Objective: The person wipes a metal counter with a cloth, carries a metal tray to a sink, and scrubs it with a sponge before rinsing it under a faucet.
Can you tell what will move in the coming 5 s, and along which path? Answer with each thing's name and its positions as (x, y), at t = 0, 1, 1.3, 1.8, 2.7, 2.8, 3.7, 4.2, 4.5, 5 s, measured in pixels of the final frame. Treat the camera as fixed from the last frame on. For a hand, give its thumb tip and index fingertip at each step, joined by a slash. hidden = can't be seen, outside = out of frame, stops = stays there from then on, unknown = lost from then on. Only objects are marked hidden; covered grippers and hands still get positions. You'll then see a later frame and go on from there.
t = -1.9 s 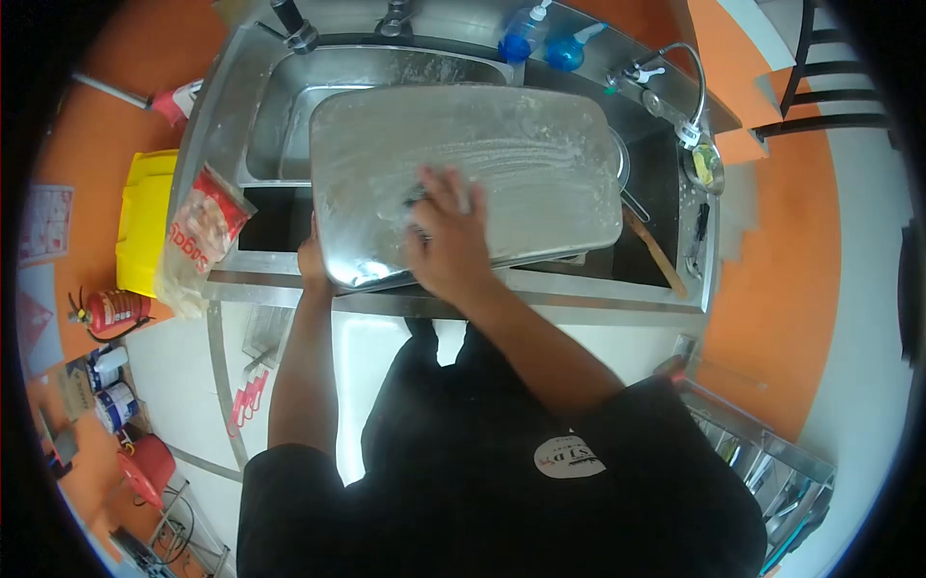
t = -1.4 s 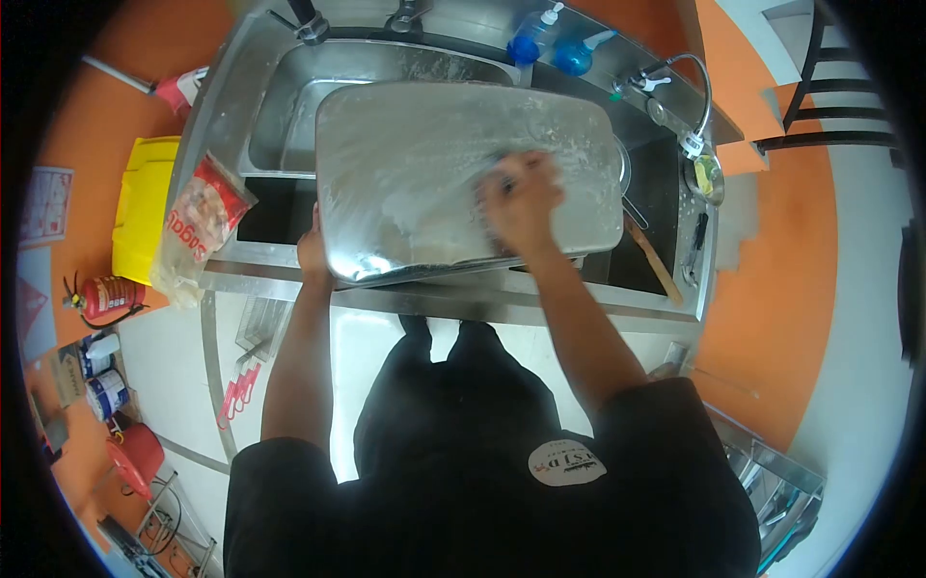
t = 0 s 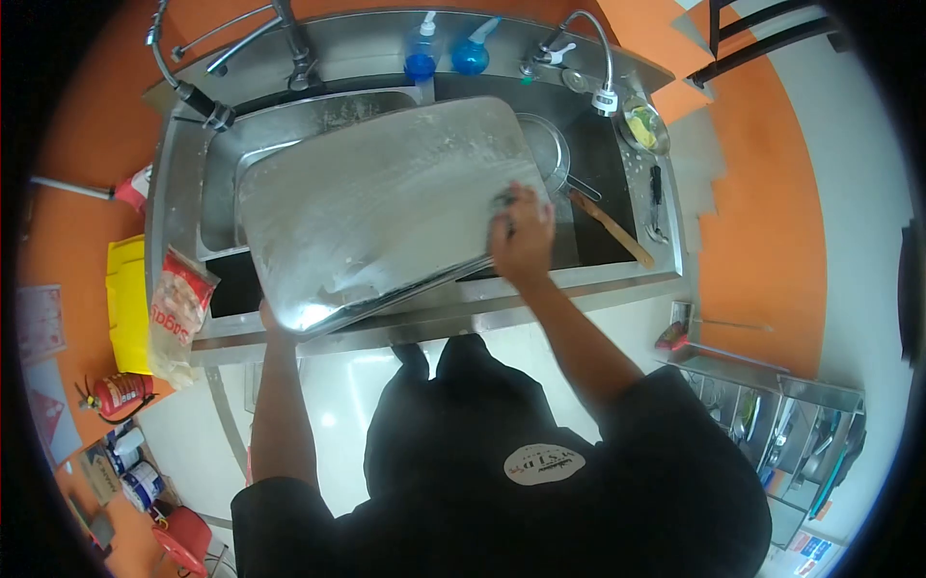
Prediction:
large steel tray: (391, 210) (399, 209) (392, 209) (388, 201) (370, 205) (367, 205) (420, 230) (414, 224) (397, 220) (424, 218)
dark scouring sponge: (505, 207) (493, 123) (455, 104) (419, 110) (305, 152) (248, 265) (295, 147) (402, 206) (586, 210) hidden
left hand: (277, 283)/(285, 272) (299, 290)/(276, 267) (297, 285)/(275, 263) (274, 266)/(289, 283) (265, 270)/(289, 288) (266, 276)/(290, 292) (299, 278)/(290, 265) (295, 282)/(297, 281) (268, 276)/(276, 264) (343, 226)/(309, 209)
right hand: (517, 197)/(522, 190) (459, 118)/(468, 116) (433, 109)/(442, 112) (389, 115)/(400, 112) (294, 157)/(291, 140) (242, 276)/(241, 264) (295, 151)/(308, 137) (404, 227)/(406, 200) (583, 200)/(591, 194) (610, 72)/(601, 75)

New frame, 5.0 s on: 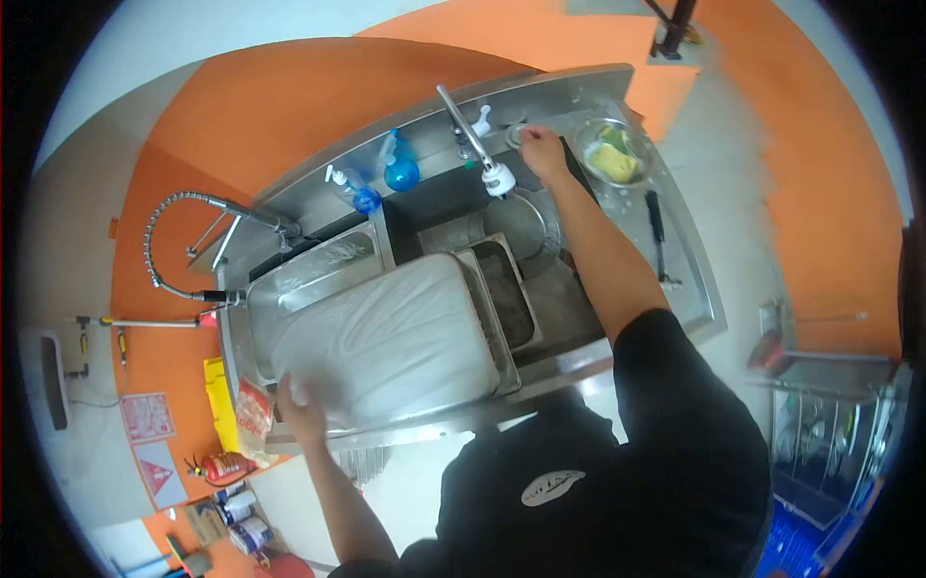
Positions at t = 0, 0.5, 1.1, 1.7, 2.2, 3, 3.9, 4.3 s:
clear pump bottle of blue soap: (357, 194) (357, 194) (357, 194) (359, 195) (478, 198) (648, 194) stops
left hand: (306, 380)/(286, 371) (415, 321)/(394, 307) (434, 235)/(421, 218) (340, 169)/(337, 171) (466, 166)/(486, 162) (671, 223)/(635, 198) stops
right hand: (520, 124)/(521, 128) (486, 106)/(485, 107) (496, 209)/(492, 213) (491, 241)/(497, 239) (471, 220)/(477, 124) (636, 179)/(638, 141) (631, 192)/(631, 154) (630, 194)/(627, 156)

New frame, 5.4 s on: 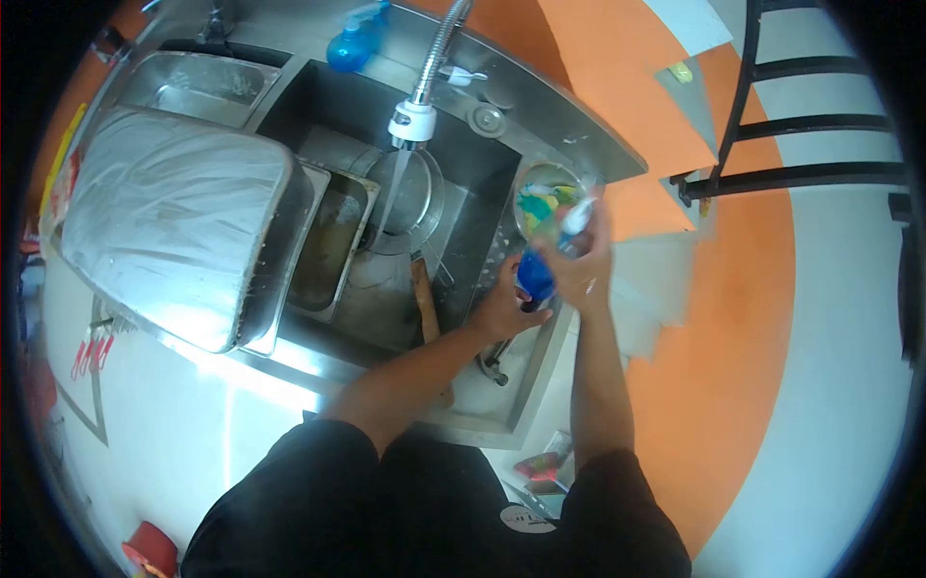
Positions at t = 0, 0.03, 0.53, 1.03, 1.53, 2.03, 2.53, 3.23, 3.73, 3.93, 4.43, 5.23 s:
large steel tray: (181, 224) (181, 224) (181, 224) (181, 224) (165, 220) (164, 219) (164, 215) (170, 220) (174, 224) (173, 224) (182, 189) (209, 167)
clear pump bottle of blue soap: (551, 257) (559, 240) (547, 141) stops
flexible faucet with white nozzle: (412, 123) (412, 123) (412, 123) (412, 123) (321, 59) (312, 56) (303, 62) (341, 55) (341, 55) (341, 55) (341, 55) (297, 17)
left hand: (542, 306)/(518, 252) (541, 302)/(515, 249) (419, 185)/(412, 178) (345, 155)/(334, 155) (183, 233)/(153, 205) (191, 219)/(174, 179) (189, 210)/(173, 179) unknown
right hand: (544, 229)/(592, 186) (553, 214)/(607, 173) (549, 127)/(586, 117) (395, 136)/(390, 131) (315, 62)/(312, 62) (302, 84)/(309, 61) (323, 17)/(311, 17) (491, 65)/(483, 76) (480, 68)/(479, 77) (495, 65)/(483, 72) (217, 225)/(284, 174) (264, 20)/outside

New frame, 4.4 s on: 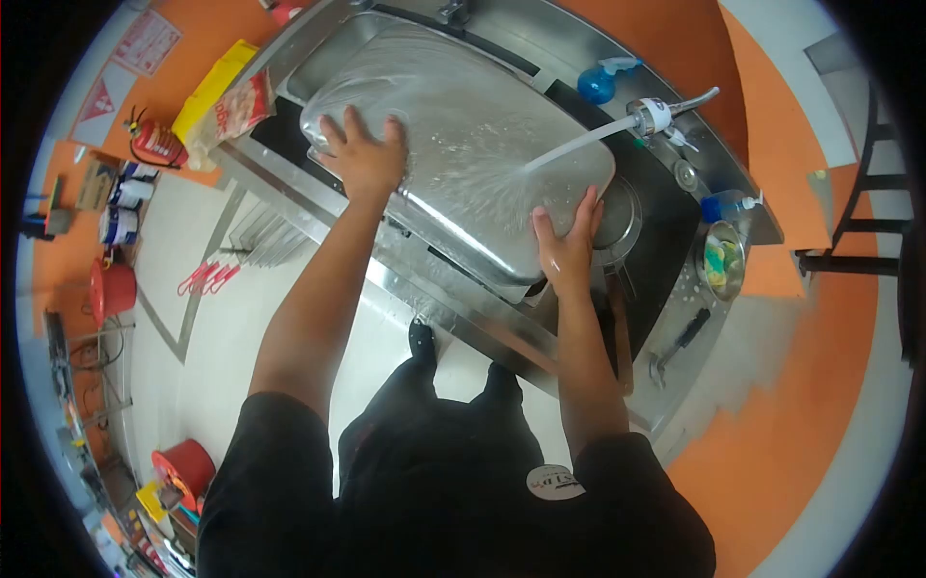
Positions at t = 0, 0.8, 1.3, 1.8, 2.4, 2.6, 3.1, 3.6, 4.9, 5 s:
large steel tray: (460, 156) (478, 145) (478, 131) (476, 127) (469, 105) (470, 108) (486, 119) (491, 122) (475, 119) (490, 122)
flexible faucet with white nozzle: (650, 116) (604, 59) stops
left hand: (393, 117)/(345, 105) (415, 86)/(367, 78) (412, 91)/(391, 69) (458, 47)/(453, 24) (433, 83)/(428, 49) (432, 79)/(428, 47) (439, 86)/(434, 52) (556, 74)/(556, 47) (334, 65)/(339, 58) (352, 59)/(359, 55)
right hand: (539, 205)/(594, 186) (594, 55)/(617, 39) (525, 112)/(545, 85) (472, 65)/(474, 41) (463, 45)/(475, 25) (548, 81)/(568, 76) (570, 120)/(603, 102) (589, 158)/(628, 173) (592, 188)/(641, 182) (600, 190)/(644, 186)

